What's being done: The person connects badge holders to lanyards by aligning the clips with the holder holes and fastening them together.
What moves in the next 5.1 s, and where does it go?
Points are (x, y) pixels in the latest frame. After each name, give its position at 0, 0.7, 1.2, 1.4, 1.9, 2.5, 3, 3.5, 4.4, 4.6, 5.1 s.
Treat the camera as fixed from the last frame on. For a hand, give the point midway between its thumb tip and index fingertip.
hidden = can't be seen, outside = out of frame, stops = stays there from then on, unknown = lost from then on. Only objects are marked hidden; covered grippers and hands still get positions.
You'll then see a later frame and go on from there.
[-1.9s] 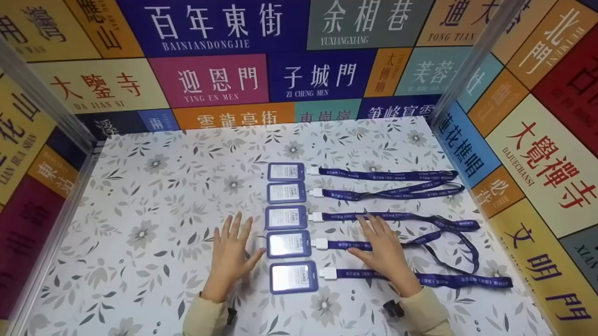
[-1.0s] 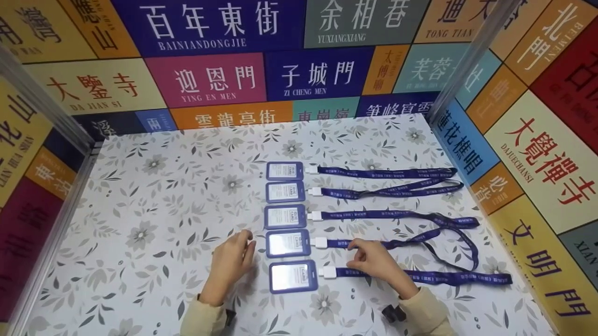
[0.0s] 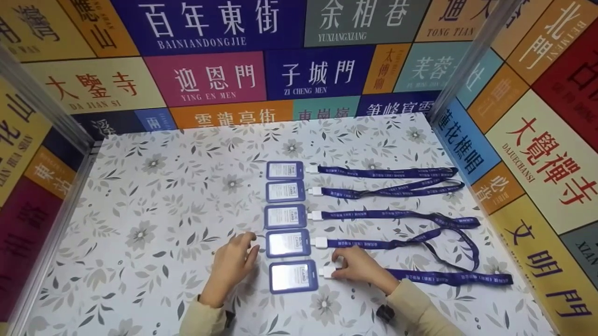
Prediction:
left hand: (262, 238) (279, 257) (283, 277) (282, 277) (282, 275) (283, 274) (283, 276) stops

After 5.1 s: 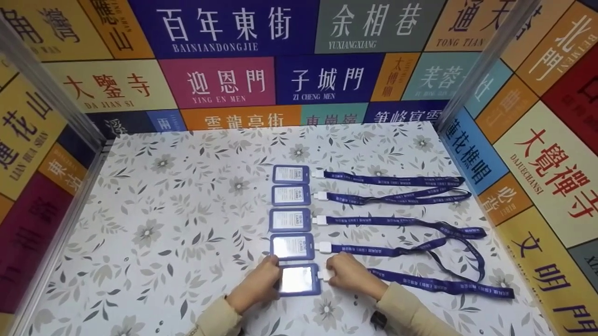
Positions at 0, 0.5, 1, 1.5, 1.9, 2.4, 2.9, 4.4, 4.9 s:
right hand: (336, 272) (337, 271) (335, 271) (335, 270) (334, 269) (329, 269) (332, 270) (327, 273) (322, 279)

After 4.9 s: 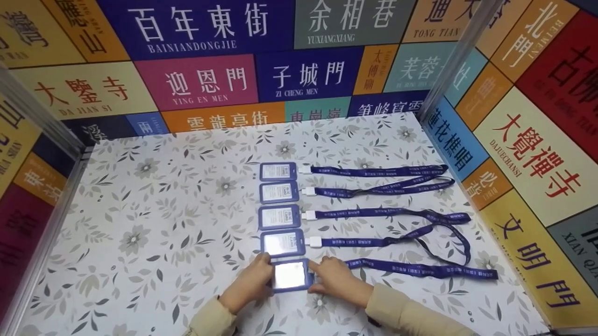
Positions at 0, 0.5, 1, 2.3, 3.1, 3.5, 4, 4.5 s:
left hand: (280, 276) (280, 275) (281, 275) (266, 252) (263, 240) (269, 240) stops
right hand: (314, 274) (315, 274) (316, 273) (328, 247) (319, 237) stops

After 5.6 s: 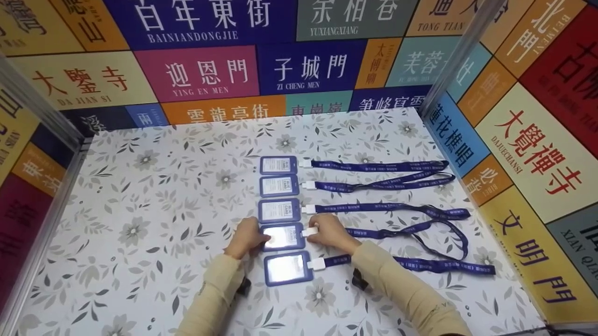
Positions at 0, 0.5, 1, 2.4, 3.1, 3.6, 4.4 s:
left hand: (272, 232) (273, 232) (272, 233) (266, 226) (265, 222) (264, 208) (267, 206)
right hand: (314, 230) (312, 232) (313, 232) (318, 205) stops

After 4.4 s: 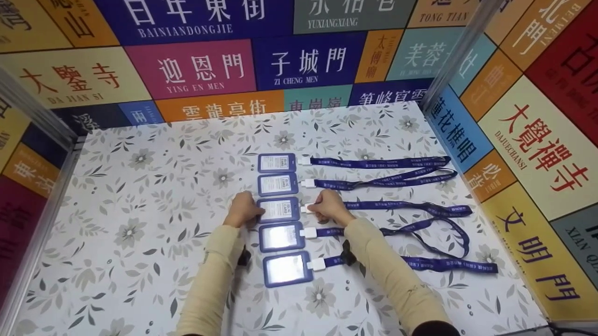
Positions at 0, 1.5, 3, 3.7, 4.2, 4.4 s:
right hand: (318, 204) (315, 200) (312, 201) (319, 200) (321, 195) (320, 191)

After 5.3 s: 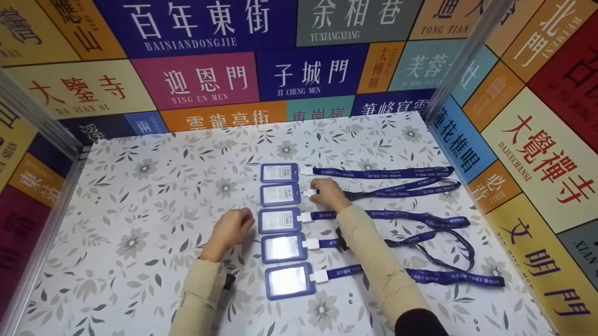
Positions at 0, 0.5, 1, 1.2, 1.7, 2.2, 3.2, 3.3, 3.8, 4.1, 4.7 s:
left hand: (258, 217) (268, 201) (271, 188) (271, 189) (274, 192) stops

